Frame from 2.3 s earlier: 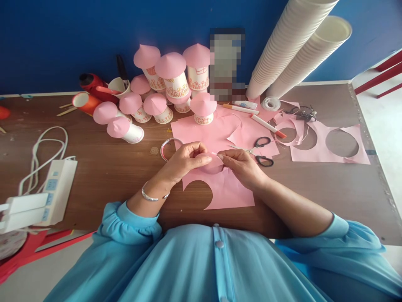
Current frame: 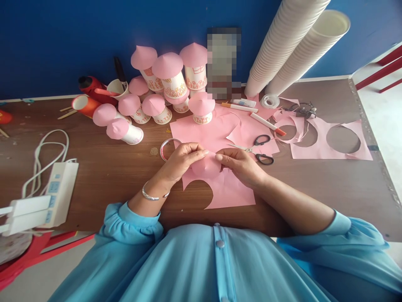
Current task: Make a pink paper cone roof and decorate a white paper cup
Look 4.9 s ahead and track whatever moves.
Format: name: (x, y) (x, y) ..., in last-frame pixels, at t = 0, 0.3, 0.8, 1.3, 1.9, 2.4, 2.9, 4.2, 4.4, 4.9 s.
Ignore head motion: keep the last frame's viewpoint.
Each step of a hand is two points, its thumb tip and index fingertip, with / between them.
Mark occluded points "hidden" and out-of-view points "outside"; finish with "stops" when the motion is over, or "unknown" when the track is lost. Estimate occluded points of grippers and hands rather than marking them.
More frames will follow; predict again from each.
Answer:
pink paper cone: (207, 164) (208, 162) (209, 161) (210, 157) (209, 163) (208, 164) (210, 164) (211, 155) (212, 156) (209, 150)
left hand: (211, 151)/(199, 162) (207, 144)/(199, 160) (207, 147)/(199, 158) (207, 149)/(197, 155) (210, 158)/(200, 162) (209, 155)/(203, 163) (212, 156)/(204, 162) (214, 160)/(215, 154) (213, 161)/(215, 153) (206, 152)/(207, 149)
right hand: (213, 155)/(221, 168) (213, 158)/(220, 166) (215, 156)/(223, 165) (217, 152)/(221, 162) (214, 155)/(221, 164) (212, 159)/(218, 166) (213, 157)/(220, 167) (221, 149)/(226, 160) (222, 148)/(227, 159) (219, 153)/(220, 156)

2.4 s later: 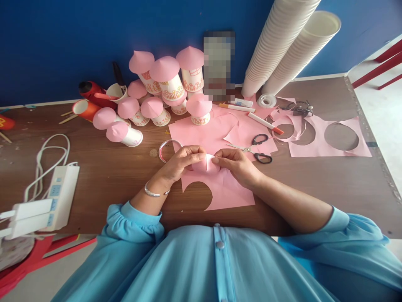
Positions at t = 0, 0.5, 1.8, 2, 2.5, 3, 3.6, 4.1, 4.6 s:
pink paper cone: (207, 164) (208, 164) (209, 155) (210, 156) (207, 150) (208, 150) (208, 153) (207, 146) (209, 146)
left hand: (207, 155)/(202, 163) (210, 156)/(202, 162) (212, 160)/(213, 154) (211, 160)/(213, 154) (203, 152)/(205, 149) (207, 156)/(211, 148) (206, 155)/(208, 153) (204, 148)/(201, 151) (203, 149)/(201, 151)
right hand: (210, 159)/(217, 166) (211, 157)/(218, 167) (219, 149)/(225, 160) (219, 148)/(225, 159) (217, 153)/(218, 156) (217, 154)/(221, 158) (216, 154)/(221, 160) (214, 157)/(216, 156) (217, 158)/(222, 162)

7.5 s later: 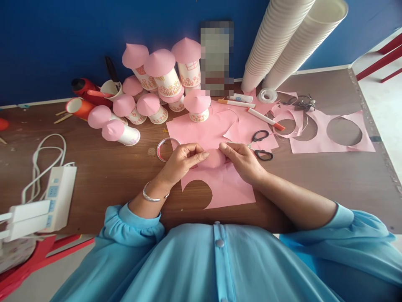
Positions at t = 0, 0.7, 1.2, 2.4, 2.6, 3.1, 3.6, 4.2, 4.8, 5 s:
pink paper cone: (213, 159) (210, 162) (209, 164) (212, 140) (208, 143) (203, 140) (209, 134) (208, 139) (211, 142) (206, 140)
left hand: (211, 154)/(201, 162) (210, 155)/(197, 163) (208, 156)/(198, 162) (199, 134)/(198, 136) (194, 132)/(194, 140) (193, 134)/(190, 141) (201, 142)/(194, 151) (206, 147)/(200, 140) (211, 154)/(205, 147) (206, 148)/(201, 143)
right hand: (218, 143)/(233, 159) (213, 153)/(219, 161) (211, 154)/(216, 161) (220, 136)/(221, 143) (219, 137)/(218, 143) (207, 154)/(207, 147) (214, 141)/(221, 142) (212, 148)/(215, 145) (223, 134)/(222, 144) (218, 141)/(214, 145)

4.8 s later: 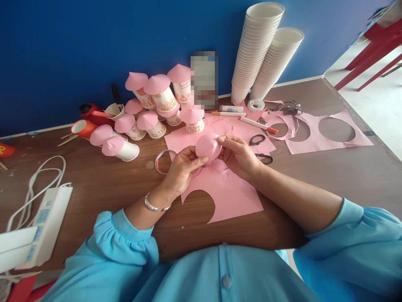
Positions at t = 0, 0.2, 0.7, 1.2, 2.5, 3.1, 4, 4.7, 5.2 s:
pink paper cone: (208, 147) (202, 145) (200, 149) (202, 150) (204, 158) (204, 155) (202, 153) (205, 148) (204, 153)
left hand: (209, 158)/(202, 153) (204, 153)/(199, 150) (198, 149)/(201, 146) (198, 150)/(202, 147) (207, 160)/(207, 156) (202, 156)/(205, 151) (202, 155)/(203, 146) (179, 138)/(188, 147) (196, 150)/(200, 150)
right hand: (218, 137)/(219, 148) (214, 143)/(211, 150) (205, 158)/(208, 158) (211, 147)/(213, 150) (211, 146)/(214, 156) (220, 133)/(213, 152) (211, 147)/(214, 151) (216, 141)/(222, 148) (212, 147)/(217, 150)

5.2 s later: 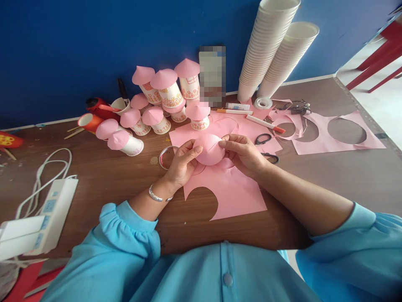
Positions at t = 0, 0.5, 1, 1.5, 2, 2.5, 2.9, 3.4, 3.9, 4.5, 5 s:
pink paper cone: (209, 149) (208, 156) (209, 158) (209, 158) (212, 156) (211, 155) (212, 154) (211, 155) (211, 157) (204, 160) (211, 160)
left hand: (202, 146)/(206, 146) (206, 148)/(199, 156) (205, 148)/(200, 158) (213, 158)/(212, 156) (208, 150)/(207, 159) (211, 159)/(214, 151) (212, 157)/(211, 155) (211, 157)/(212, 153) (206, 148)/(204, 159) (201, 143)/(197, 151) (212, 152)/(202, 159)
right hand: (218, 144)/(222, 148) (213, 147)/(220, 155) (212, 149)/(221, 157) (212, 150)/(221, 158) (215, 145)/(221, 153) (216, 143)/(222, 151) (216, 145)/(222, 153) (216, 145)/(221, 153) (215, 146)/(220, 153) (210, 152)/(218, 159) (210, 150)/(226, 161)

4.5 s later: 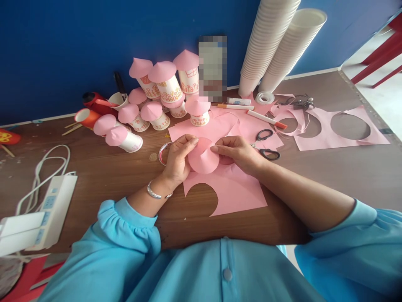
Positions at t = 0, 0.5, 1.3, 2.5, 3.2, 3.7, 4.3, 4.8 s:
left hand: (201, 139)/(196, 147) (212, 148)/(201, 155) (213, 148)/(207, 152) (208, 146)/(202, 154) (210, 149)/(209, 154) (211, 152)/(210, 151) (210, 151)/(207, 152) (207, 148)/(203, 151)
right hand: (210, 148)/(218, 155) (210, 145)/(226, 157) (206, 155)/(223, 161) (212, 145)/(221, 154) stops

